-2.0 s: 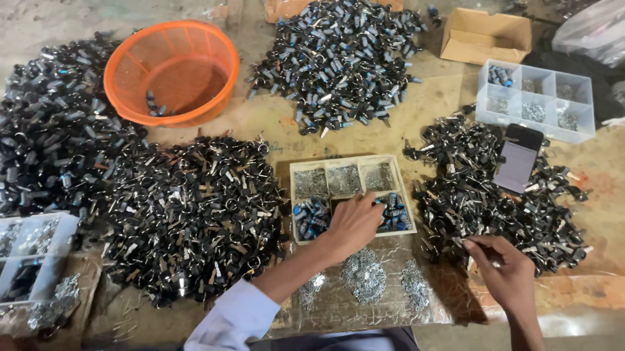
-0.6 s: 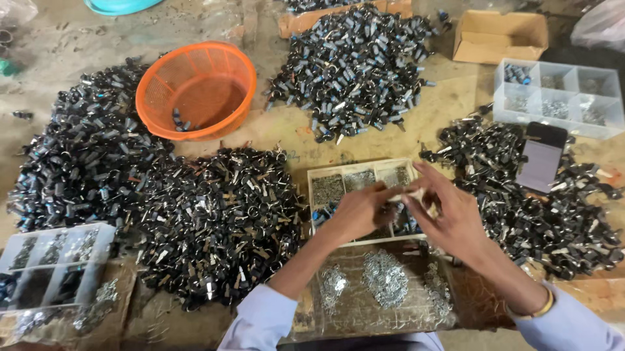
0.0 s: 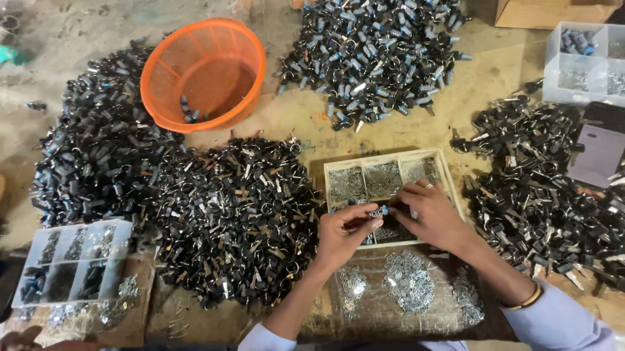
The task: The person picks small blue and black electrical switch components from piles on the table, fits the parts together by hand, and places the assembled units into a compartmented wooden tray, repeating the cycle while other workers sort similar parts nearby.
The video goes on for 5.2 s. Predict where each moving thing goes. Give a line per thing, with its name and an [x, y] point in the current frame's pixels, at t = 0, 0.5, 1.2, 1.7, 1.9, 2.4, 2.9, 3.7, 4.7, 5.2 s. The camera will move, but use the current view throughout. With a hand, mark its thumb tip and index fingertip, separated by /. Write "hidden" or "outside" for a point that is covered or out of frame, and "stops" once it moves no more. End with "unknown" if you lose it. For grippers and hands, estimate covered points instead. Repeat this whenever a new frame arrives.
right hand: [398, 211]/[400, 203] [391, 214]/[384, 209] [385, 218]/[377, 211] [385, 216]/[379, 209] [391, 207]/[384, 197] [392, 214]/[394, 204] [394, 207]/[390, 200] [394, 208]/[386, 200] [382, 213]/[374, 209] [378, 214]/[370, 208]

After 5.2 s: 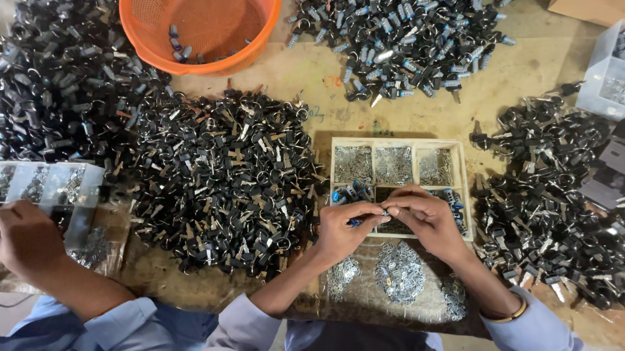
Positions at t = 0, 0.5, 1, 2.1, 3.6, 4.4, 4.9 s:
blue-capped lock cylinder: [384, 212] [387, 212] [384, 214] [389, 213] [382, 338] [384, 340] [387, 341]
left hand: [384, 217]/[380, 209] [383, 219]/[380, 210] [382, 219]/[380, 211] [383, 221]/[379, 211] [379, 348]/[376, 333] outside/[380, 340] outside/[379, 338]
right hand: [393, 213]/[386, 204] [399, 212]/[391, 203] [397, 218]/[392, 207] [457, 253]/[452, 238] outside/[423, 341] [393, 350]/[395, 341] [441, 347]/[458, 322]

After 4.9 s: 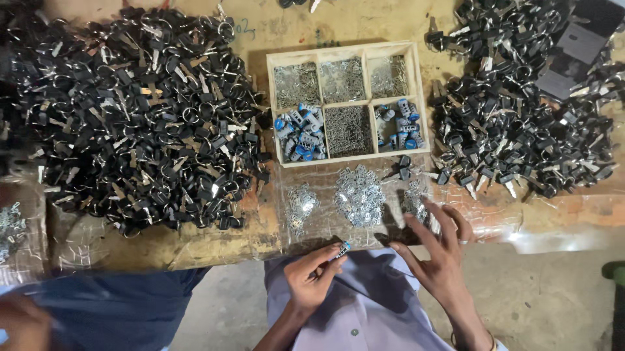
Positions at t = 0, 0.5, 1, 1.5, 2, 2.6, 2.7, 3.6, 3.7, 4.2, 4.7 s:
blue-capped lock cylinder: [343, 250] [339, 246] [338, 249] [292, 256] [338, 251] [341, 254] [342, 253] [336, 250] [336, 249] [332, 254] [293, 255]
left hand: [340, 260]/[335, 248] [339, 256]/[334, 242] [330, 260]/[328, 245] [300, 263]/[291, 253] [333, 262]/[329, 250] [338, 260]/[337, 253] [336, 260]/[335, 249] [337, 257]/[331, 245] [337, 257]/[331, 245] [326, 262]/[323, 254] [296, 264]/[286, 252]
right hand: [393, 244]/[407, 218] [382, 263]/[383, 254] [347, 255]/[351, 243] [319, 266]/[314, 248] [370, 242]/[367, 237] [353, 260]/[348, 251] [364, 251]/[361, 238] [367, 265]/[367, 258] [356, 257]/[356, 251] [340, 263]/[338, 254] [313, 244]/[309, 219]

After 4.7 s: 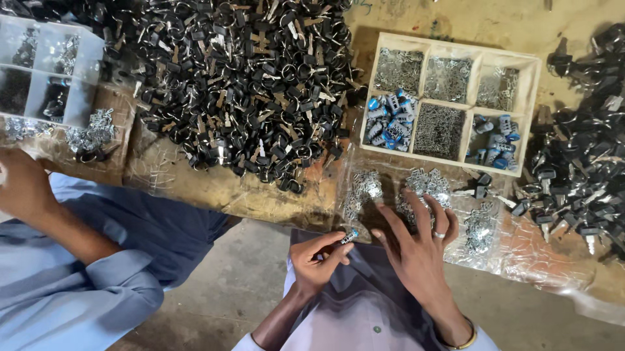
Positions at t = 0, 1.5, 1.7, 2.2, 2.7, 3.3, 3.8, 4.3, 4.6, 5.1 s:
blue-capped lock cylinder: [350, 236] [372, 240] [373, 240] [348, 236] [382, 241] [386, 241] [386, 241] [385, 242] [387, 243] [400, 266]
black-headed keys on a ring: [478, 186] [478, 186] [478, 186] [478, 186] [478, 186] [478, 186] [478, 186] [478, 186] [478, 186] [454, 220]
left hand: [349, 245]/[344, 230] [369, 249]/[367, 236] [366, 250]/[365, 237] [348, 246]/[344, 233] [376, 252]/[373, 239] [380, 250]/[380, 236] [383, 250]/[379, 237] [380, 252]/[377, 240] [381, 254]/[383, 244] [395, 267]/[398, 256]
right hand: [375, 232]/[380, 206] [380, 248]/[383, 240] [376, 248]/[384, 238] [369, 247]/[378, 214] [419, 249]/[426, 240] [393, 251]/[406, 238] [402, 247]/[420, 235] [396, 247]/[413, 241] [388, 255]/[399, 243] [483, 209]/[499, 190]

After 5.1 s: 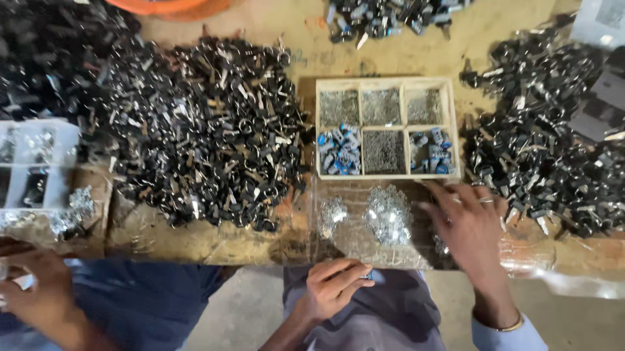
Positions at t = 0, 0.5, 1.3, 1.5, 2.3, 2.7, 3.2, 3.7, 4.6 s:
black-headed keys on a ring: [415, 226] [405, 260] hidden hidden hidden hidden hidden hidden hidden
blue-capped lock cylinder: hidden hidden hidden hidden hidden [417, 132] [374, 143] [370, 133] [369, 136]
left hand: [366, 278]/[364, 266] [369, 267]/[367, 256] [372, 288]/[369, 270] [376, 275]/[374, 256] [418, 142]/[431, 134] [410, 144]/[414, 133] [366, 154]/[369, 136] [366, 144]/[365, 129] [370, 144]/[367, 130]
right hand: [428, 209]/[435, 190] [401, 266]/[400, 252] [488, 182]/[487, 171] [486, 202]/[487, 182] [519, 200]/[514, 204] [447, 199]/[451, 189] [416, 181]/[413, 169] [389, 137]/[392, 129] [383, 137]/[380, 126]

